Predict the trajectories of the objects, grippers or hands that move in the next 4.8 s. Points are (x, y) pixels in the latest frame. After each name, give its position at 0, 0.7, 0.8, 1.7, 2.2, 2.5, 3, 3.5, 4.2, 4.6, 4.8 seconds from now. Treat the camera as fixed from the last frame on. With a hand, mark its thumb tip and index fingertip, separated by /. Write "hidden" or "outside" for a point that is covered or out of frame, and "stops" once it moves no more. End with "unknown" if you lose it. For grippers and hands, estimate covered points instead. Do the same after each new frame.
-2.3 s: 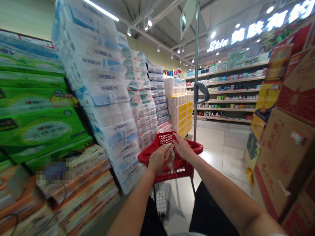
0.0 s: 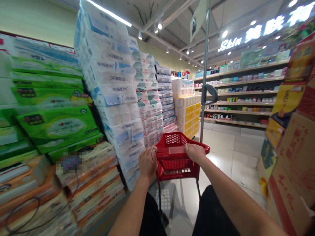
crumpled whitish cleaning cloth: (153, 151) (152, 151) (157, 150) (166, 150) (164, 147) (173, 141) (170, 141) (168, 141) (164, 142) (169, 142) (159, 143)
red shopping cart with pole: (177, 155) (179, 155) (179, 156) (180, 155) (180, 152) (182, 148) stops
left hand: (155, 152)/(156, 147) (153, 152)/(154, 146) (161, 154)/(162, 147) (174, 158)/(175, 149) (168, 151)/(168, 144) (178, 148)/(179, 141) (175, 145)/(174, 141) (169, 148)/(172, 141) (167, 148)/(169, 141) (171, 150)/(174, 142) (162, 149)/(165, 142)
right hand: (187, 145)/(188, 150) (186, 144)/(188, 150) (186, 145)/(187, 150) (188, 146)/(189, 149) (187, 143)/(189, 146) (188, 140)/(190, 143) stops

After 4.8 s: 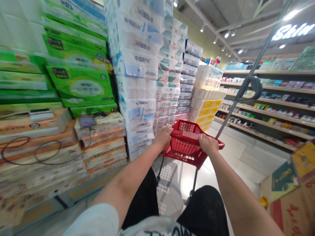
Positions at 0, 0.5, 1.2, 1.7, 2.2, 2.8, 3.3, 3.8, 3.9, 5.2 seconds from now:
crumpled whitish cleaning cloth: (169, 128) (174, 130) (195, 131) (190, 135) (197, 135) (207, 142) (200, 140) (188, 134) (185, 137) (202, 137)
left hand: (171, 135)/(175, 129) (173, 137)/(180, 131) (181, 132)/(181, 126) (176, 132)/(174, 135) (177, 131)/(175, 135) (178, 131)/(176, 134) stops
right hand: (201, 135)/(201, 138) (202, 135)/(202, 139) (193, 131)/(195, 124) (180, 136)/(178, 130) (196, 138)/(196, 132) (208, 137)/(210, 130) (205, 134)/(201, 133) (190, 134)/(189, 131) (187, 138)/(181, 133) (194, 138)/(191, 133)

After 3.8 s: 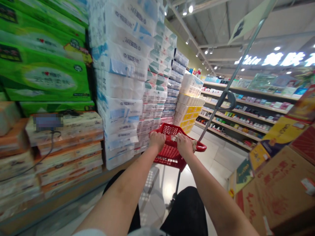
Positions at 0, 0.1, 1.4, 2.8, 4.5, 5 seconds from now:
crumpled whitish cleaning cloth: (175, 138) (172, 142) (187, 141) (172, 143) hidden hidden
left hand: (165, 135)/(162, 139) (165, 135)/(162, 139) (167, 135)/(164, 139) (171, 140)/(172, 135) unknown
right hand: (177, 139)/(176, 135) (174, 142)/(169, 138) (181, 142)/(178, 137) (182, 129)/(181, 126) (184, 140)/(183, 141) (184, 141)/(184, 142)

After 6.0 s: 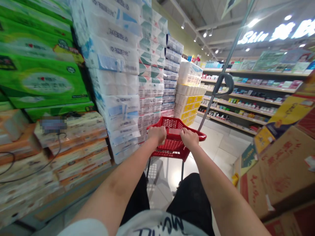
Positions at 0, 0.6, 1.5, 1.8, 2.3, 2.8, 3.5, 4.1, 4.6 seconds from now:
crumpled whitish cleaning cloth: (163, 140) (163, 141) (163, 141) (163, 141) (163, 140) (164, 135) (165, 132) (165, 132) (166, 135)
red shopping cart with pole: (173, 138) (175, 139) (174, 140) (173, 139) (174, 137) (175, 133) (174, 131) (175, 131) (176, 132)
left hand: (165, 131)/(162, 133) (165, 131)/(163, 133) (165, 135)/(163, 134) (165, 134)/(163, 133) (166, 130)/(163, 132) (166, 127)/(163, 129) (167, 125)/(165, 127) (167, 124)/(165, 127) (169, 126)/(166, 130)

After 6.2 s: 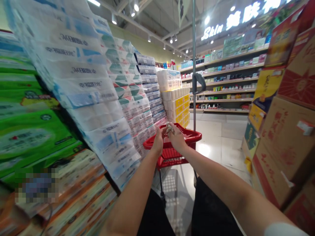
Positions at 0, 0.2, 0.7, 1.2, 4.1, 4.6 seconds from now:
crumpled whitish cleaning cloth: (168, 130) (170, 135) (173, 134) (167, 138) (187, 139) (191, 143)
left hand: (158, 128)/(169, 127) (156, 136)/(157, 138) (156, 139)/(154, 145) stops
right hand: (171, 131)/(168, 122) (170, 137)/(168, 135) (167, 139)/(166, 135) (165, 136)/(167, 138) (186, 137)/(188, 139) (186, 139)/(188, 140)

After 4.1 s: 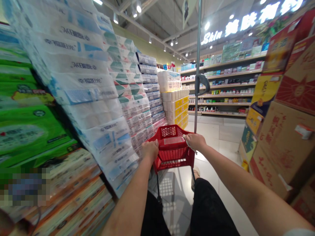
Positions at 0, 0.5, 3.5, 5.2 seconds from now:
crumpled whitish cleaning cloth: (188, 141) (191, 145) (185, 150) (165, 151)
left hand: (158, 141)/(155, 146) (158, 141)/(155, 147) (155, 143)/(154, 148) (167, 146)/(166, 139)
right hand: (186, 138)/(189, 141) (187, 140)/(189, 142) (180, 138)/(183, 142) (168, 130)/(166, 126)

